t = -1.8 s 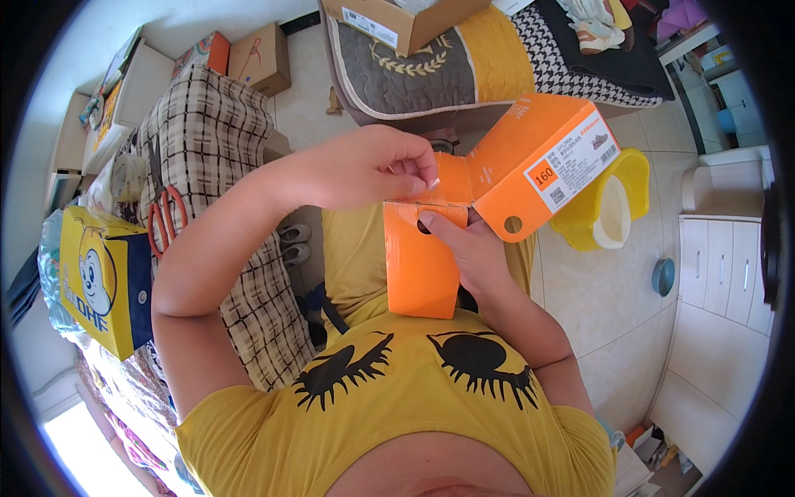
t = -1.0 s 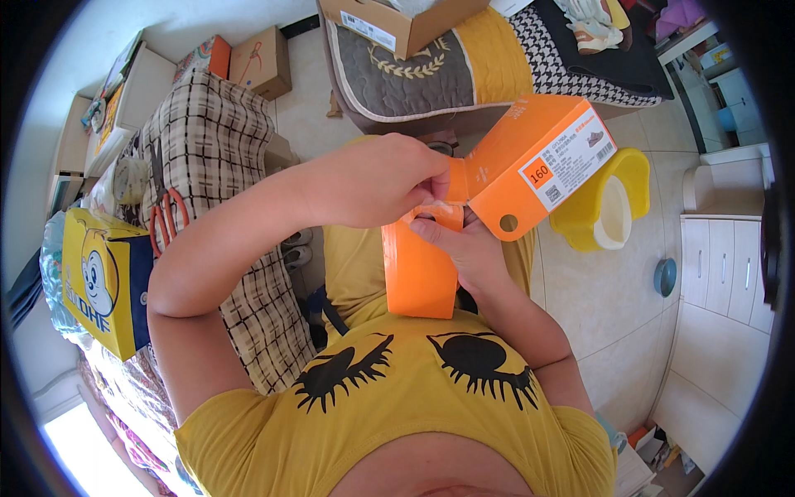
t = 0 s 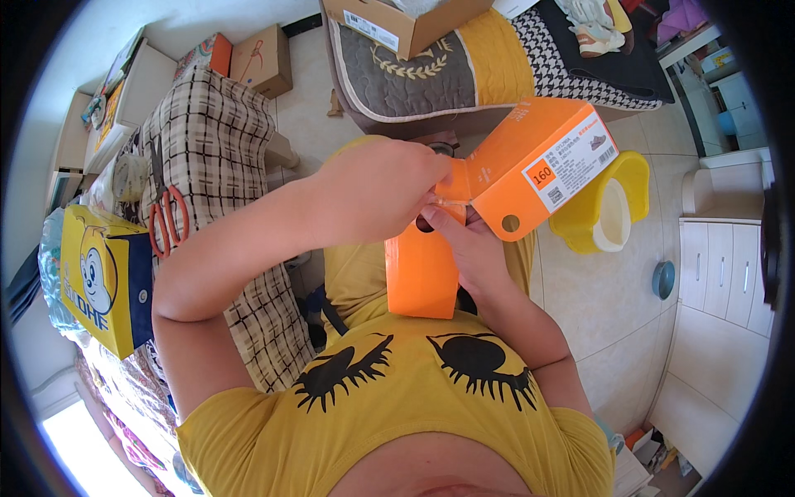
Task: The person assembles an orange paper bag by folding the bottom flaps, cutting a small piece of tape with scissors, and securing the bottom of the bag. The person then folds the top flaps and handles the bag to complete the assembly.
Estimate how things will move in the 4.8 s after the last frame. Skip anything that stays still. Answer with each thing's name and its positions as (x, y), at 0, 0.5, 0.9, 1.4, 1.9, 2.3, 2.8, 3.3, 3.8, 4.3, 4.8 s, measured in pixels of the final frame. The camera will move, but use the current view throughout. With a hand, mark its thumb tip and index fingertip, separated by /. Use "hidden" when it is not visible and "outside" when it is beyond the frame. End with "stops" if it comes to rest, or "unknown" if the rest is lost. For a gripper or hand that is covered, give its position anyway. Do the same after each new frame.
left hand: (421, 192)/(433, 176) (418, 208)/(420, 170) (418, 207)/(411, 173) (423, 211)/(415, 176) (421, 209)/(424, 157) (421, 210)/(427, 165) (418, 210)/(418, 202) (419, 204)/(415, 202) (421, 198)/(415, 199) (422, 200)/(418, 199) (408, 188)/(414, 181)

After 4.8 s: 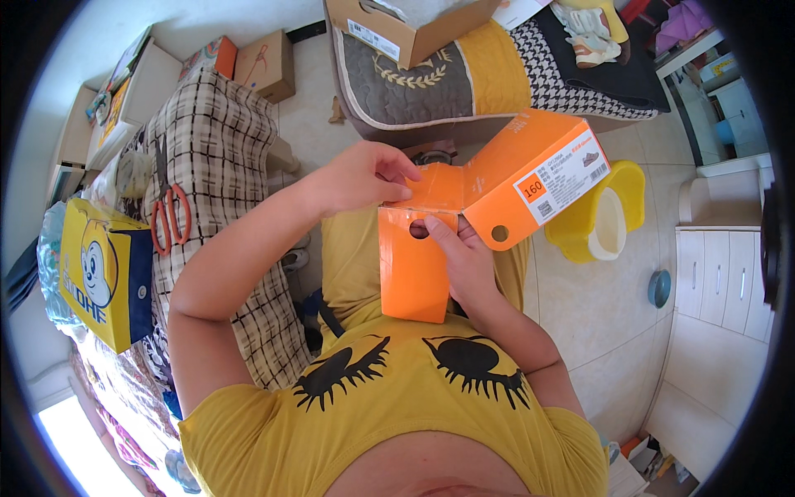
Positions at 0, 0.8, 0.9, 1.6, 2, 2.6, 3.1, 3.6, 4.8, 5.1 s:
orange cardboard shoebox with ribbon handle: (457, 207) (464, 207) (468, 206) (461, 206) (461, 211) (457, 212) (456, 212) (460, 209) (474, 220) (516, 182)
left hand: (406, 194)/(412, 187) (400, 227)/(435, 204) (404, 228)/(449, 207) (410, 225)/(415, 196) (415, 224)/(423, 210) (407, 225)/(420, 213) (402, 223)/(417, 203) (411, 240)/(425, 214) (398, 262)/(394, 184) (380, 200)/(359, 136)
right hand: (429, 221)/(417, 217) (436, 220)/(418, 214) (438, 220)/(422, 214) (447, 215)/(432, 200) (443, 223)/(435, 197) (441, 224)/(433, 199) (453, 221)/(440, 199) (448, 217)/(444, 195) (501, 219)/(490, 189) (615, 216)/(595, 162)

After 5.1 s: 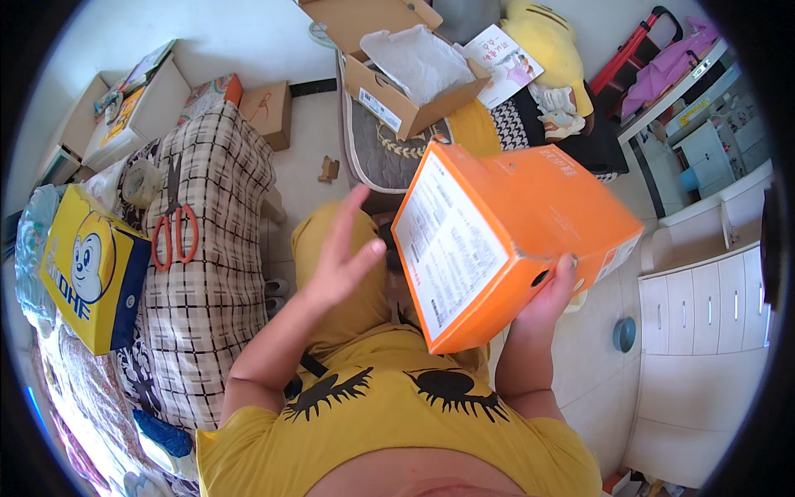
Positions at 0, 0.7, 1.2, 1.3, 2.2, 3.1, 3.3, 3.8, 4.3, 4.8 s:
orange cardboard shoebox with ribbon handle: (491, 236) (455, 218) (388, 180) (379, 181) (401, 227) (469, 223) (467, 222) (464, 223) (454, 238) (456, 231)
left hand: (382, 247)/(365, 193) (328, 214)/(374, 195) (330, 270)/(321, 172) (363, 279)/(340, 191) (423, 290)/(423, 264) (413, 313)/(417, 260) (410, 314)/(411, 265) (413, 309)/(421, 277) (424, 301)/(428, 274) (427, 304)/(432, 277)
right hand: (569, 255)/(553, 218) (553, 186)/(507, 159) (484, 185)/(434, 178) (483, 196)/(440, 194) (446, 270)/(474, 220) (553, 258)/(547, 245) (553, 256)/(546, 244) (554, 253)/(547, 242) (528, 278)/(532, 257) (465, 319)/(469, 308)

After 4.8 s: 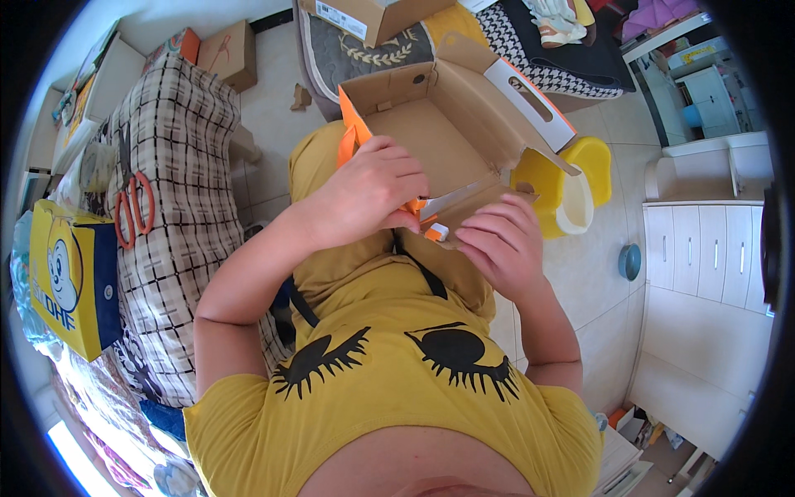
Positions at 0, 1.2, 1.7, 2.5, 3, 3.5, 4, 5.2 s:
orange cardboard shoebox with ribbon handle: (445, 139) (441, 139) (438, 135) (433, 130) (435, 131) (438, 130) (435, 128) (426, 126)
left hand: (416, 231)/(418, 198) (408, 218)/(416, 195) (410, 209)/(419, 190) (427, 207)/(430, 191) (429, 201)/(436, 185) (424, 200)/(431, 188) (426, 207)/(432, 198) (429, 215)/(436, 204)
right hand: (463, 247)/(467, 233) (428, 228)/(435, 213) (426, 221)/(439, 203) (437, 234)/(452, 207) (435, 229)/(453, 205) (424, 222)/(461, 195) (420, 228)/(456, 200) (426, 230)/(456, 188)

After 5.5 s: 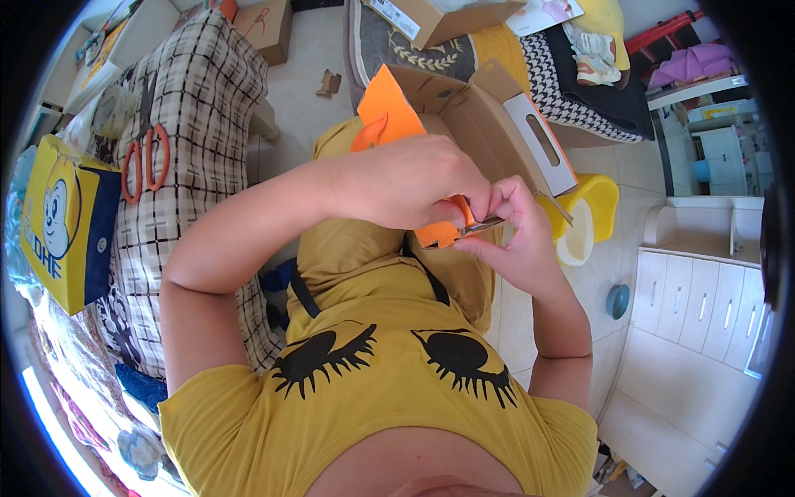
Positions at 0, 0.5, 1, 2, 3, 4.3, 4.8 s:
orange cardboard shoebox with ribbon handle: (463, 137) (455, 136) (456, 134) (478, 93) (455, 136) (470, 138) (477, 138)
left hand: (452, 224)/(465, 218) (452, 226)/(460, 223) (452, 224)/(458, 221) (446, 170)/(446, 104) (415, 195)/(423, 158) (434, 197)/(429, 167) (432, 197)/(425, 168)
right hand: (454, 244)/(487, 207) (445, 242)/(479, 216) (443, 237)/(472, 210) (493, 145)/(504, 124) (456, 189)/(470, 174) (462, 197)/(465, 161) (466, 192)/(466, 148)

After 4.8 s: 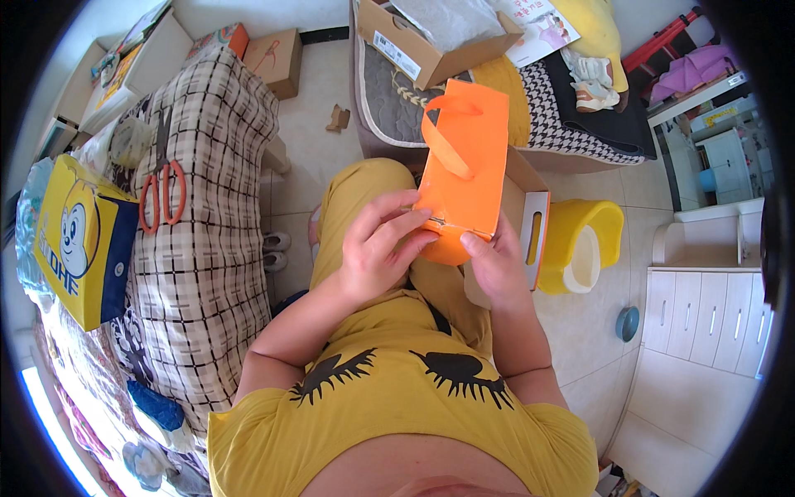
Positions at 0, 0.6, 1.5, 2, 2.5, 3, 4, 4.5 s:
left hand: (433, 239)/(425, 213) (427, 230)/(419, 209) (426, 231)/(414, 207) (420, 229)/(408, 217) (414, 229)/(403, 217) (411, 230)/(402, 218) (388, 229)/(382, 222) (376, 235)/(366, 231)
right hand: (464, 235)/(465, 190) (486, 228)/(471, 193) (487, 217)/(462, 196) (477, 217)/(461, 211) (472, 235)/(453, 215) (472, 240)/(451, 217) (452, 256)/(433, 227) (444, 265)/(415, 235)

